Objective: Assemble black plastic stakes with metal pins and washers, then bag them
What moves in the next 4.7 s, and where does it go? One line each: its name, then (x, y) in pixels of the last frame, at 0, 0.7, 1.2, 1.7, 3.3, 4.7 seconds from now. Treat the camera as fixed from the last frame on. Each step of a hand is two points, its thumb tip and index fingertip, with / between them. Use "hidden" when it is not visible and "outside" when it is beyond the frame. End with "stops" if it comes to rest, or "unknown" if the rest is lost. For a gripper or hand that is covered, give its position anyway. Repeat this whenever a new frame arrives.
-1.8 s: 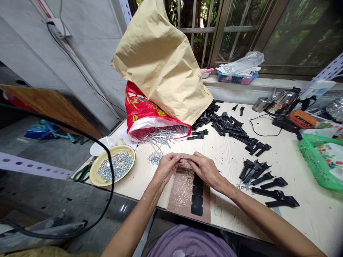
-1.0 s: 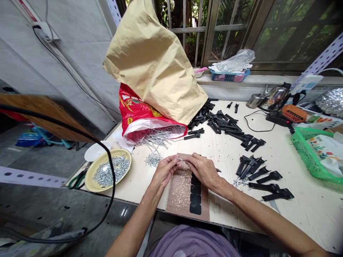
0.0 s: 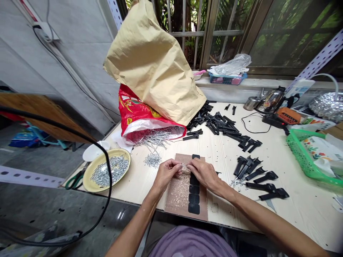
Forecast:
black plastic stake with metal pin: (203, 169) (206, 168) (204, 169) (204, 170) (224, 155) hidden
left hand: (182, 165)/(181, 164) (184, 164)/(182, 164) (184, 165)/(182, 166) (184, 166)/(181, 167) (181, 161)/(184, 161) (153, 165)/(156, 161)
right hand: (189, 166)/(190, 169) (190, 165)/(189, 167) (191, 168)/(188, 167) (190, 167)/(190, 171) (206, 165)/(205, 169) (182, 141)/(181, 141)

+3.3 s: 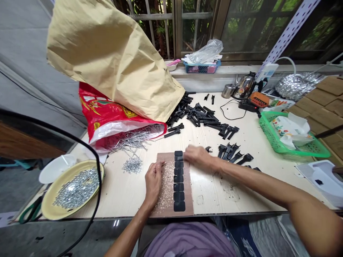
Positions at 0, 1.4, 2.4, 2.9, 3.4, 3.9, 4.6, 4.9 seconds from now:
black plastic stake with metal pin: (173, 133) (176, 137) (171, 160) (176, 161) (177, 162) (178, 163) (179, 167) (185, 164)
left hand: (160, 164)/(165, 162) (131, 174)/(134, 169) (141, 162)/(142, 163) (146, 164)/(149, 161) (148, 165)/(151, 162) (150, 165)/(152, 162) (153, 165)/(156, 162) (158, 166)/(161, 162)
right hand: (187, 163)/(188, 166) (163, 141)/(163, 141) (154, 164)/(151, 161) (157, 166)/(154, 162) (158, 165)/(159, 164) (160, 165)/(161, 165) (162, 165)/(162, 166) (170, 166)/(169, 165)

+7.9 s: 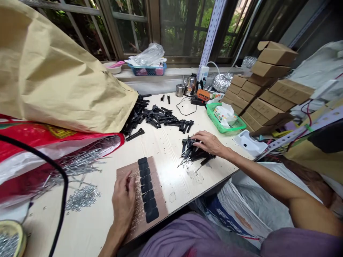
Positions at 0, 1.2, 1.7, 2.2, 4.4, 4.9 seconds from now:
bunch of assembled black stakes: (194, 151) (192, 143) (189, 143) (247, 160) hidden hidden
left hand: (134, 178)/(132, 169) (192, 138)/(187, 139) (193, 137)/(191, 142) (286, 160)/(267, 157) (112, 224)/(87, 221) (112, 188)/(114, 178)
right hand: (195, 144)/(192, 140) (195, 138)/(199, 138) (194, 141)/(196, 140) (271, 166)/(254, 156) (150, 130)/(150, 129) (131, 164)/(131, 164)

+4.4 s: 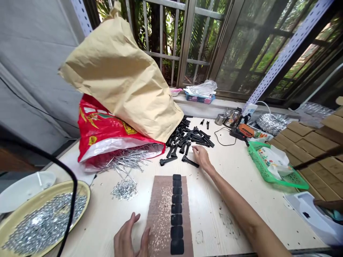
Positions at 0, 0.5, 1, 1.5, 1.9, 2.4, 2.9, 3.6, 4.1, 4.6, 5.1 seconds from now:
bundle of black plastic stakes: hidden (169, 168) (146, 177) (148, 168) (152, 169) (156, 167) (158, 170) (155, 166) (163, 169) (121, 187) (117, 199)
black plastic stake: hidden hidden hidden hidden (184, 160) (190, 160) (162, 160) hidden hidden hidden hidden
black plastic stake: hidden hidden hidden hidden hidden hidden (182, 149) (189, 148) (170, 163) hidden hidden
left hand: (149, 229)/(135, 213) (165, 193)/(164, 184) (158, 173)/(158, 169) (157, 162)/(156, 161) (160, 163)/(161, 164) (164, 166)/(163, 158) (161, 164)/(162, 158) (161, 168)/(159, 162) (173, 174)/(172, 170) (136, 183)/(132, 176) (131, 196)/(130, 192)
right hand: (193, 149)/(192, 147) (176, 177)/(175, 176) (170, 164)/(168, 162) (172, 152)/(169, 153) (178, 154)/(176, 157) (189, 161)/(187, 157) (166, 165)/(167, 162) (185, 152)/(187, 149) (169, 156)/(173, 166) (153, 159)/(155, 163) (159, 164)/(153, 160)

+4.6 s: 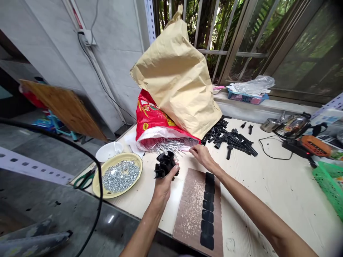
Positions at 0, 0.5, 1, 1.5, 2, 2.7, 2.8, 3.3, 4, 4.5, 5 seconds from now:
bundle of black plastic stakes: (166, 165) (162, 173) (175, 179) (165, 184) (157, 171) (165, 173) (164, 173) (168, 175) (160, 182) (157, 167) (158, 166)
left hand: (179, 166)/(174, 159) (173, 175)/(171, 171) (185, 186)/(181, 181) (177, 188)/(172, 182) (169, 174)/(167, 169) (177, 178)/(175, 171) (177, 179)/(175, 173) (174, 181)/(172, 178) (162, 181)/(160, 184) (168, 172)/(165, 172) (168, 172)/(165, 166)
right hand: (190, 150)/(191, 154) (195, 156)/(189, 151) (188, 164)/(191, 145) (186, 154)/(184, 155) (188, 153)/(185, 152) (183, 148)/(185, 141) (182, 148)/(183, 142) (174, 149)/(175, 143) (173, 153)/(177, 154) (183, 140)/(182, 143) (172, 151)/(171, 150)

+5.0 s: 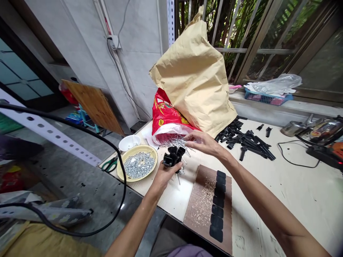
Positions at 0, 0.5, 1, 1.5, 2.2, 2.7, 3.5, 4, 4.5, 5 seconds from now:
bundle of black plastic stakes: (173, 157) (168, 155) (178, 156) (170, 154) (174, 152) (179, 141) (212, 144) (219, 148) (216, 152) (216, 152)
black plastic stake with metal pin: hidden hidden hidden hidden hidden hidden hidden hidden (240, 194) (223, 175)
left hand: (183, 163)/(179, 158) (177, 161)/(174, 159) (181, 163)/(179, 161) (177, 158)/(174, 157) (183, 159)/(180, 159) (188, 149)/(184, 146) (209, 148)/(210, 146) (215, 154)/(218, 139) (239, 192)/(251, 176) (187, 171)/(187, 172)
right hand: (187, 144)/(186, 143) (197, 149)/(197, 151) (186, 145)/(187, 147) (192, 150)/(193, 151) (193, 136)/(190, 139) (203, 135)/(198, 123) (244, 149)/(240, 146) (253, 161)/(248, 159) (236, 165)/(226, 162) (227, 173)/(222, 166)

